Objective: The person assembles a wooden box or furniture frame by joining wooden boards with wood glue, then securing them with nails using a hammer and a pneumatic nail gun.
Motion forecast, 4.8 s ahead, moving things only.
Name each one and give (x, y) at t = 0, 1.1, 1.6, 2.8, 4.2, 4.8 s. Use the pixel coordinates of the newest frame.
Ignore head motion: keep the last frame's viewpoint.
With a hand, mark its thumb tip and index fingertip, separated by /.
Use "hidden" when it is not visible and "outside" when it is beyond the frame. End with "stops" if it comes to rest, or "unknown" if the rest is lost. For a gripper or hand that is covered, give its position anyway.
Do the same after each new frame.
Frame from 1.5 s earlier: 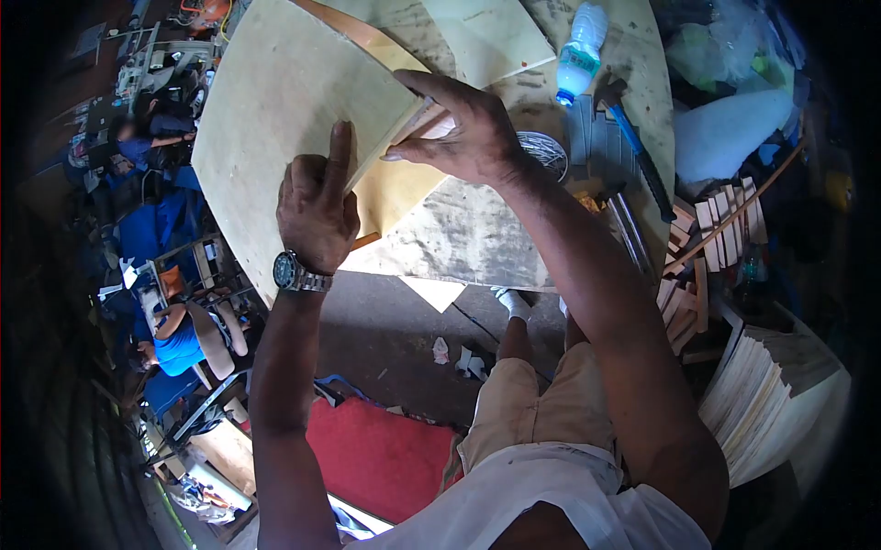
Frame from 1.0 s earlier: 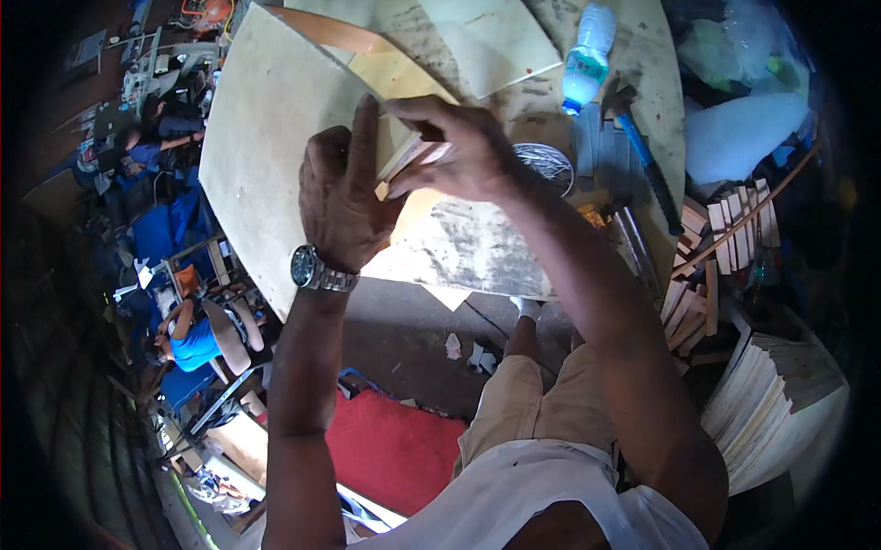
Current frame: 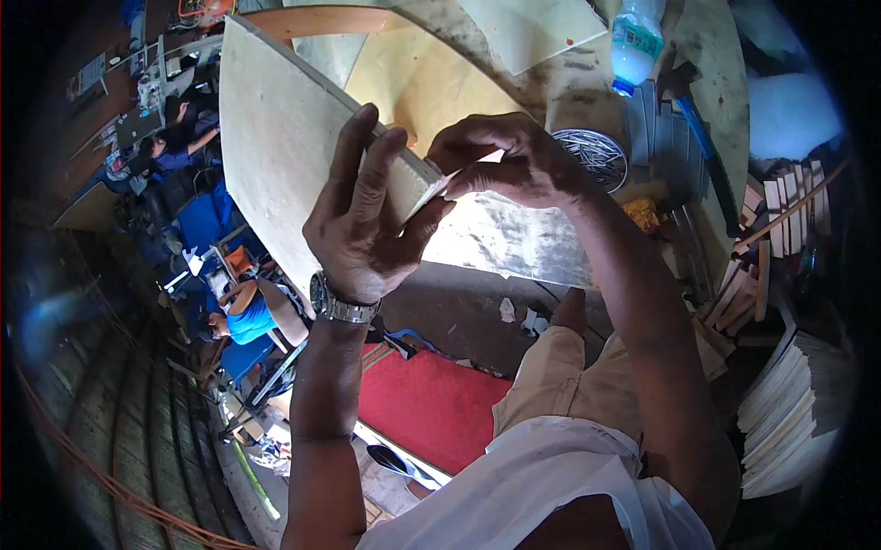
large plywood box panel: (285, 144) (261, 179) (260, 201) (264, 240) (287, 262) (274, 274)
blue-handled claw hammer: (702, 140) (702, 139) (669, 176) (554, 233) stops
orange pneumatic nail gun: (661, 234) (661, 234) (661, 234) (635, 251) (390, 241) (388, 259)
left hand: (448, 194)/(403, 126) (423, 198)/(383, 143) (421, 204)/(381, 146) (409, 215)/(348, 153) (410, 208)/(329, 153) (251, 249)/(237, 203)
right hand: (453, 190)/(432, 158) (695, 174)/(728, 160) (680, 239)/(653, 247) (602, 289)/(627, 270) (364, 346)/(398, 301) (372, 341)/(410, 281)

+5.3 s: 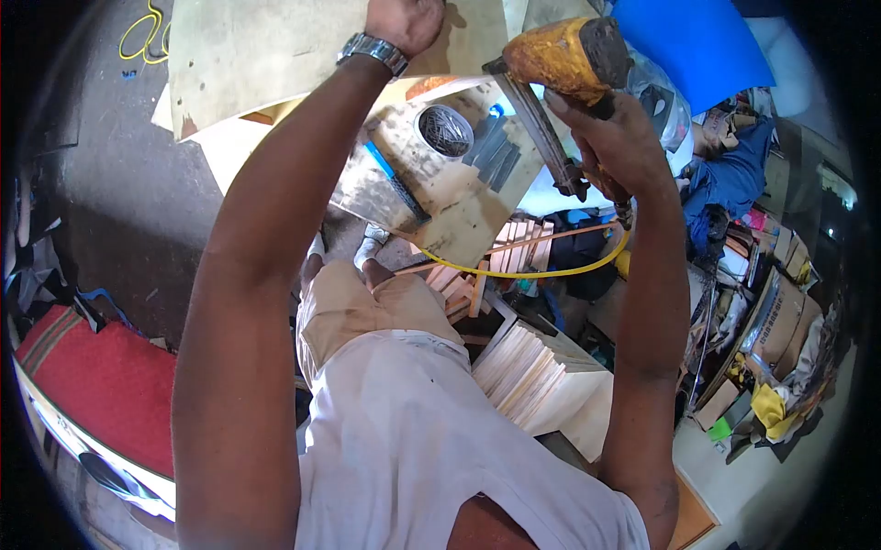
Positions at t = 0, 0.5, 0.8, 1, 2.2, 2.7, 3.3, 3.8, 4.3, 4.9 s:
large plywood box panel: (317, 14) (319, 22) (340, 8) outside outside outside (327, 18) (316, 0) stops
orange pneumatic nail gun: (571, 94) (572, 111) (515, 211) (490, 213) (286, 253) hidden hidden (472, 205) (469, 236) (156, 182)
left hand: outside outside (449, 23)/(453, 7) (379, 228)/(377, 235) (186, 143)/(181, 122) (151, 153)/(187, 131) (170, 111)/(190, 129) (168, 115)/(193, 121) (164, 113)/(196, 124) (173, 105)/(204, 113)
right hand: (552, 99)/(575, 129) (551, 125)/(564, 142) (508, 237)/(521, 210) (483, 235)/(502, 210) (247, 92)/(248, 115) (242, 95)/(249, 116) (251, 114)/(261, 129) (456, 235)/(476, 228) (457, 267)/(467, 255) (131, 187)/(209, 158)

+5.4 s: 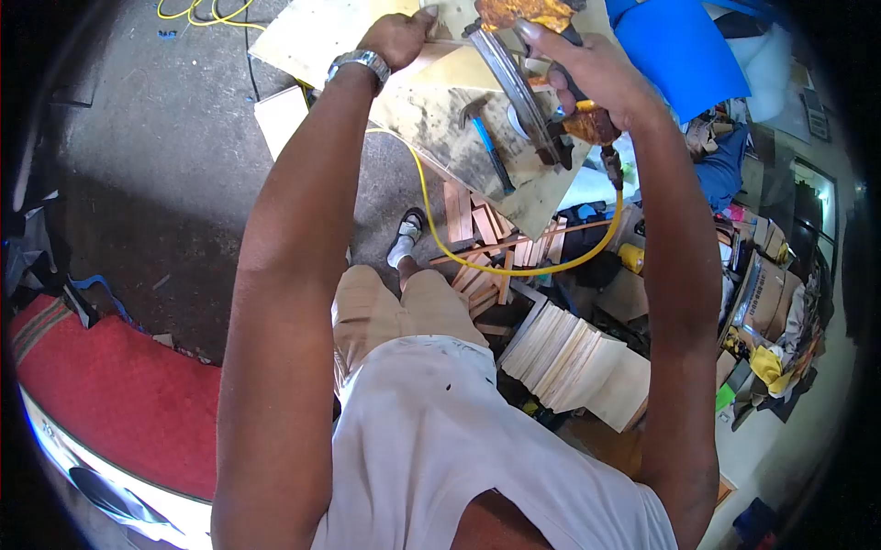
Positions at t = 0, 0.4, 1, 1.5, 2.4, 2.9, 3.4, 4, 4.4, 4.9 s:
large plywood box panel: (458, 11) (456, 3) outside stops
blue-handled claw hammer: (487, 146) (487, 146) (487, 146) (487, 146) (487, 146) (487, 146) (509, 159) (644, 230) (662, 191) (681, 134)
orange pneumatic nail gun: (540, 52) (534, 50) (528, 32) (520, 27) (498, 212) (557, 176) stops
left hand: (435, 8)/(415, 32) (434, 10)/(414, 32) (399, 75)/(388, 53) (297, 291)/(287, 293) (344, 260)/(345, 252) (499, 246)/(499, 258) (593, 141)/(597, 157) (634, 69)/(634, 64) (620, 74)/(619, 72) (629, 79)/(625, 75)
right hand: (527, 34)/(540, 69) (516, 30)/(539, 76) (509, 14)/(530, 64) (492, 16)/(519, 60) (509, 230)/(520, 217) (538, 186)/(551, 167) (521, 194)/(526, 189) (617, 249)/(616, 250) (644, 219)/(639, 217) (673, 161)/(662, 164)

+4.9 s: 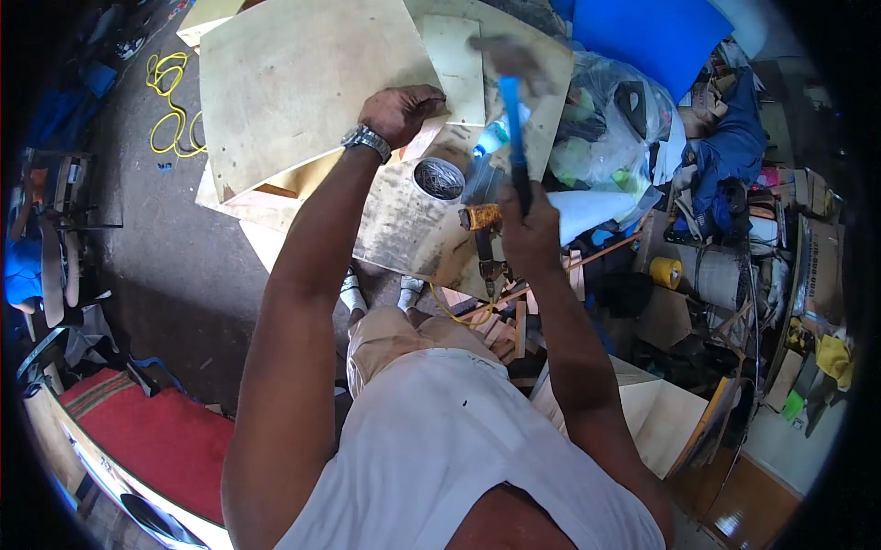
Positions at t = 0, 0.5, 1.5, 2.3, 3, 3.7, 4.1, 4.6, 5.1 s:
blue-handled claw hammer: (516, 137) (495, 134) (593, 61) (500, 193) (542, 231) (527, 124) (497, 127) (698, 216) (475, 149)
left hand: (438, 104)/(440, 99) (428, 96)/(431, 92) (374, 60)/(373, 64) (386, 74)/(391, 75) (422, 100)/(424, 96) (422, 105)/(423, 100) (421, 106)/(420, 101) (352, 70)/(364, 62) (348, 67)/(353, 67)
right hand: (502, 190)/(507, 196) (510, 186)/(515, 190) (591, 167)/(582, 152) (498, 248)/(506, 245) (520, 269)/(519, 270) (504, 191)/(512, 192) (485, 194)/(499, 196) (581, 176)/(564, 168) (513, 180)/(512, 171)

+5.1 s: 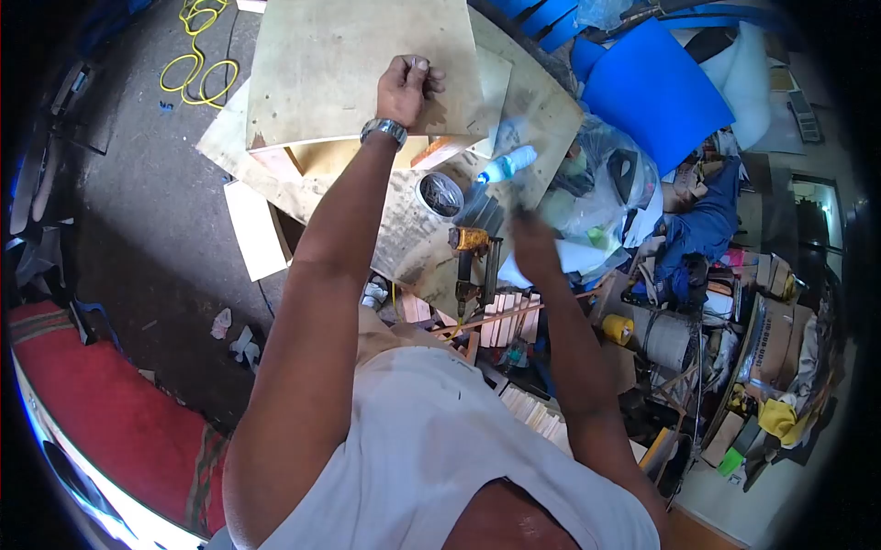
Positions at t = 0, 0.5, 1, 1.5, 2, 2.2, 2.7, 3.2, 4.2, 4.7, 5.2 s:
blue-handled claw hammer: (516, 172) (503, 184) (493, 226) (417, 290) (346, 257) (327, 246) (286, 163) (269, 153) (319, 122) (295, 121) (254, 119)
left hand: (424, 64)/(426, 66) (427, 69)/(423, 72) (435, 69)/(435, 86) (237, 203)/(242, 199) (266, 131)/(273, 127) (266, 132)/(273, 127) (263, 138)/(268, 126) (254, 130)/(262, 121) (233, 103)/(247, 92) (203, 47)/(223, 64) (293, 51)/(292, 64)
right hand: (542, 206)/(540, 199) (520, 213)/(522, 210) (488, 270)/(496, 272) (407, 339)/(412, 342) (328, 319)/(335, 324) (312, 309)/(323, 313) (274, 243)/(301, 244) (276, 233)/(302, 238) (265, 203)/(276, 195) (324, 184)/(345, 164) (227, 187)/(257, 153)

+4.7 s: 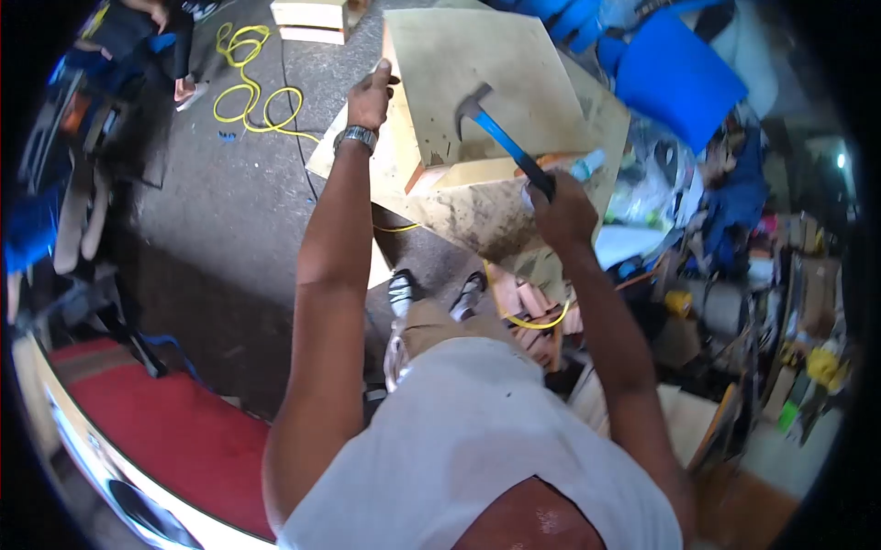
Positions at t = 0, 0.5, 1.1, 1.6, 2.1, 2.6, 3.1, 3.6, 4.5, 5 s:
blue-handled claw hammer: (505, 142) (465, 136) (465, 180) (463, 181) (513, 131) (508, 80) (497, 145) (511, 142) (691, 262) (483, 205)
left hand: (389, 64)/(398, 83) (479, 82)/(464, 91) (486, 133)/(471, 124) (478, 136)/(466, 106) (429, 85)/(417, 99) (432, 80)/(409, 100) (431, 81)/(405, 100) (431, 78)/(404, 98) (429, 81)/(403, 98) (424, 80)/(406, 97)
right hand: (538, 190)/(552, 176) (479, 189)/(494, 165) (457, 246)/(480, 219) (443, 216)/(449, 217) (534, 149)/(547, 154) (515, 107)/(529, 122) (519, 156)/(532, 153) (540, 152)/(544, 166) (588, 233)/(587, 219) (517, 231)/(524, 233)

